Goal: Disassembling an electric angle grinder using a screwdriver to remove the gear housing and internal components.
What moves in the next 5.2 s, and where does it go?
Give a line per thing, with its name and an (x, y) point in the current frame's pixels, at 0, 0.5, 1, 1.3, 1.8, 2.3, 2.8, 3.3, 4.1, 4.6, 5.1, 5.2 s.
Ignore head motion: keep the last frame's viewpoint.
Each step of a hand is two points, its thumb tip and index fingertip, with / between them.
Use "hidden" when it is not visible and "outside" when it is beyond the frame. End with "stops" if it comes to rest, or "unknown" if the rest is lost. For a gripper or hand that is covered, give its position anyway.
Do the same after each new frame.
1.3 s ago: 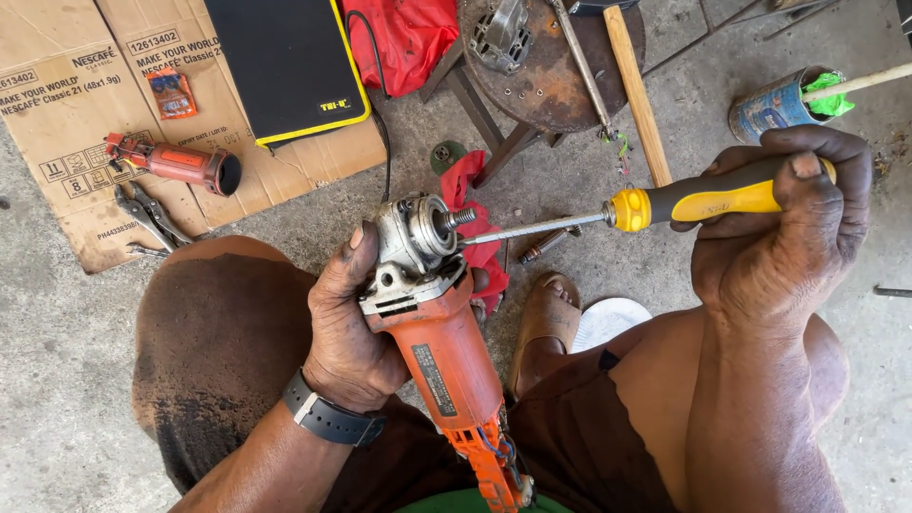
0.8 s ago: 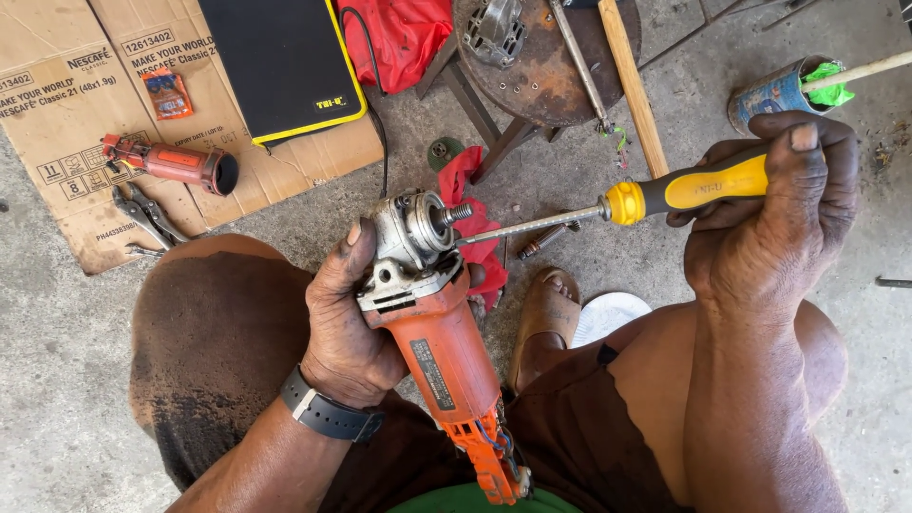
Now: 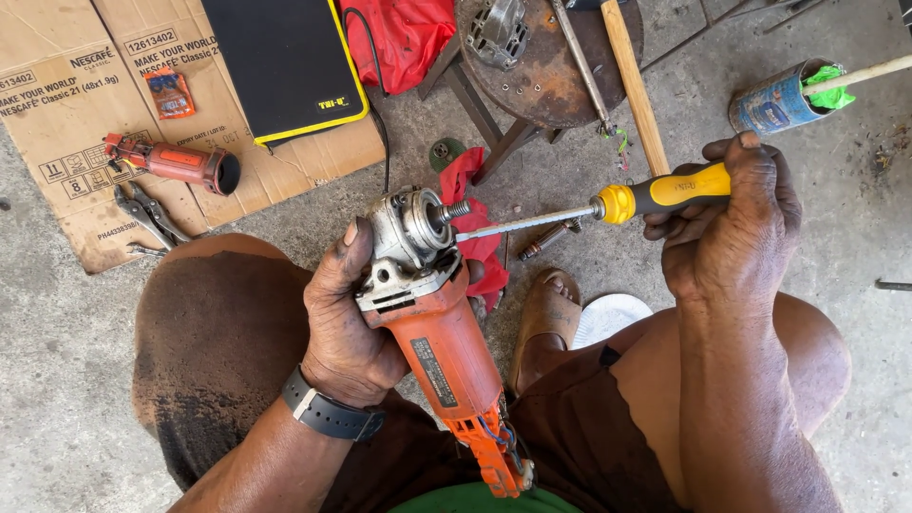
orange angle grinder: (442, 335) (442, 334) (436, 333) (435, 333) (437, 334) (441, 334) (441, 333) (440, 340) (440, 342) (434, 347) stops
yellow and gray screwdriver: (627, 202) (621, 206) (628, 198) (647, 195) (625, 200) (625, 200) (631, 197) (634, 197) (643, 201) (644, 212) stops
left hand: (355, 233)/(420, 213) (359, 235)/(423, 215) (347, 226)/(408, 210) (345, 225)/(405, 212) (349, 226)/(415, 212) (356, 232)/(418, 215) (363, 232)/(421, 214) (365, 233)/(422, 221) (365, 235)/(426, 217) (366, 234)/(419, 225) (379, 236)/(444, 230) (382, 237)/(449, 227)
right hand: (744, 143)/(711, 156) (730, 144)/(697, 159) (740, 174)/(731, 130) (759, 157)/(742, 143) (739, 154)/(716, 148) (735, 151)/(713, 151) (766, 169)/(783, 101) (777, 171)/(782, 98) (762, 186)/(795, 120) (757, 209)/(835, 129) (743, 178)/(787, 128) (745, 178)/(793, 128)

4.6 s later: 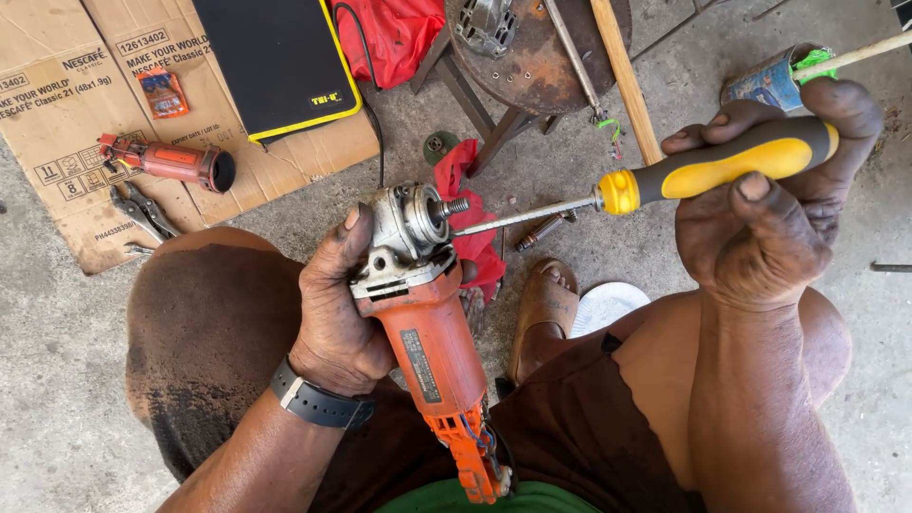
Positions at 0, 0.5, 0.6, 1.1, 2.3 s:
yellow and gray screwdriver: (633, 190) (629, 187) (631, 187) (630, 214) (631, 220)
left hand: (358, 217)/(411, 208) (371, 218)/(436, 212) (374, 218)/(441, 210) (355, 217)/(412, 209) (365, 227)/(420, 219)
right hand: (742, 181)/(815, 98) (727, 150)/(769, 100) (728, 149)/(774, 99) (750, 221)/(777, 147) (755, 171)/(714, 184)

